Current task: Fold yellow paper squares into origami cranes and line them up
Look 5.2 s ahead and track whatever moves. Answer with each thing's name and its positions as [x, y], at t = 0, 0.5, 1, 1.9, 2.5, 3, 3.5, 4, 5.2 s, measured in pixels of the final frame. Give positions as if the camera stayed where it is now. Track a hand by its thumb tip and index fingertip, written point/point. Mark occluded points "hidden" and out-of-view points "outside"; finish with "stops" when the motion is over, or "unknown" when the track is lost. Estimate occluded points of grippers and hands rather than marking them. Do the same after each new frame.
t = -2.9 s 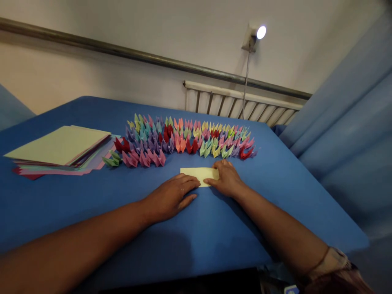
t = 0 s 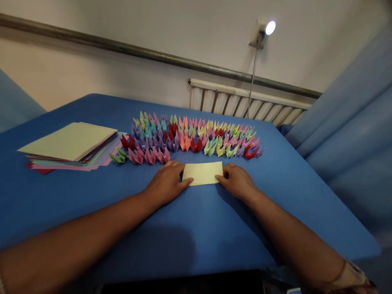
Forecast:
left hand: [193, 179]/[189, 171] [203, 207]/[207, 182] [201, 205]/[208, 190] [192, 168]/[193, 167] [192, 167]/[192, 167] [191, 167]/[192, 166] [192, 171]/[187, 175] [191, 177]/[192, 163] [202, 229]/[205, 187]
right hand: [218, 176]/[223, 180] [210, 179]/[210, 173] [210, 177]/[217, 169] [213, 173]/[212, 170] [212, 172]/[209, 171] [214, 170]/[210, 168] [212, 171]/[211, 169] [212, 180]/[205, 167] [223, 200]/[229, 179]

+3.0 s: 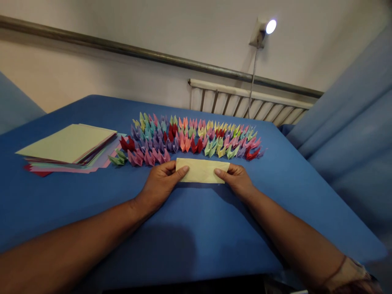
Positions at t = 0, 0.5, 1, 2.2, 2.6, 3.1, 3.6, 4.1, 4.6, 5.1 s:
yellow origami paper: [202, 171] [203, 174] [201, 178] [206, 178] [200, 177] [204, 171] [205, 178] [206, 179] [206, 166] [202, 168]
left hand: [191, 168]/[192, 167] [193, 172]/[188, 176] [191, 178]/[192, 164] [203, 232]/[206, 189] [202, 235]/[201, 188] [215, 223]/[210, 177] [204, 213]/[198, 177] [198, 188]/[200, 179] [195, 173]/[192, 159] [192, 170]/[192, 166]
right hand: [215, 172]/[211, 170] [213, 172]/[212, 171] [213, 181]/[205, 168] [225, 202]/[230, 181] [190, 200]/[198, 175] [192, 203]/[196, 176] [212, 182]/[218, 167] [212, 181]/[218, 172] [215, 172]/[219, 157] [214, 174]/[212, 168]

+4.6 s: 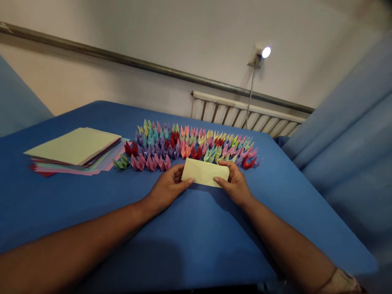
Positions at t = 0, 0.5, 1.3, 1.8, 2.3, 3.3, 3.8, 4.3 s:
yellow origami paper: [205, 173] [202, 174] [207, 186] [204, 181] [204, 182] [198, 184] [199, 188] [199, 190]
left hand: [195, 179]/[192, 166] [193, 176]/[193, 172] [201, 189]/[198, 188] [201, 188]/[194, 174] [196, 188]/[199, 177] [196, 176]/[194, 175] [197, 180]/[201, 174] [186, 201]/[200, 192]
right hand: [214, 179]/[218, 164] [213, 181]/[212, 175] [201, 194]/[200, 183] [202, 191]/[199, 188] [206, 191]/[206, 185] [204, 184]/[205, 184] [206, 193]/[200, 186] [200, 204]/[203, 191]

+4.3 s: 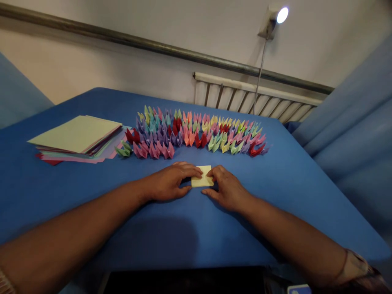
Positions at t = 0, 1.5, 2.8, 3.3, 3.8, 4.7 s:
left hand: [190, 188]/[204, 180] [198, 177]/[192, 178] [196, 175]/[195, 176] [203, 197]/[208, 187] [206, 200]/[209, 188] [207, 189]/[203, 185]
right hand: [204, 191]/[207, 179] [216, 196]/[207, 191] [211, 196]/[204, 185] [210, 180]/[206, 179] [215, 173]/[210, 172] [216, 184]/[215, 186]

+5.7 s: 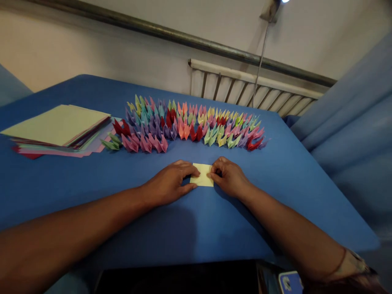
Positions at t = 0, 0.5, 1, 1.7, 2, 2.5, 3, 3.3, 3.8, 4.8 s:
left hand: [196, 186]/[201, 177] [194, 190]/[199, 181] [198, 183]/[200, 185] [195, 179]/[199, 179] [194, 170]/[196, 170] [199, 191]/[206, 187] [189, 179]/[195, 177] [191, 184]/[200, 180] [192, 186]/[203, 181] [194, 188]/[202, 182]
right hand: [210, 174]/[212, 176] [211, 175]/[214, 177] [211, 174]/[214, 177] [209, 176]/[202, 169] [207, 178]/[206, 172] [208, 182]/[200, 173] [202, 187]/[198, 178] [203, 190]/[197, 178] [206, 179]/[199, 175] [207, 169]/[202, 167]

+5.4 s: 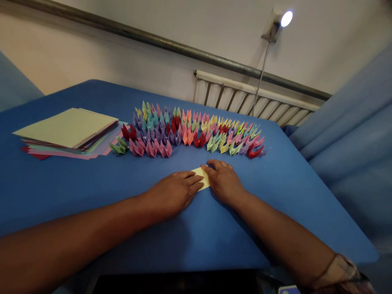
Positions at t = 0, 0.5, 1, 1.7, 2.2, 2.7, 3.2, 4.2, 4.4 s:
left hand: [197, 193]/[206, 187] [197, 193]/[205, 187] [195, 194]/[205, 184] [200, 187]/[199, 188] [200, 188]/[198, 192] unknown
right hand: [209, 175]/[202, 166] [209, 173]/[206, 162] [208, 187]/[203, 183] [202, 192]/[204, 186] [204, 187]/[205, 187] [202, 191]/[205, 187] [207, 184]/[207, 185] [211, 192]/[205, 186] [211, 192]/[205, 187]

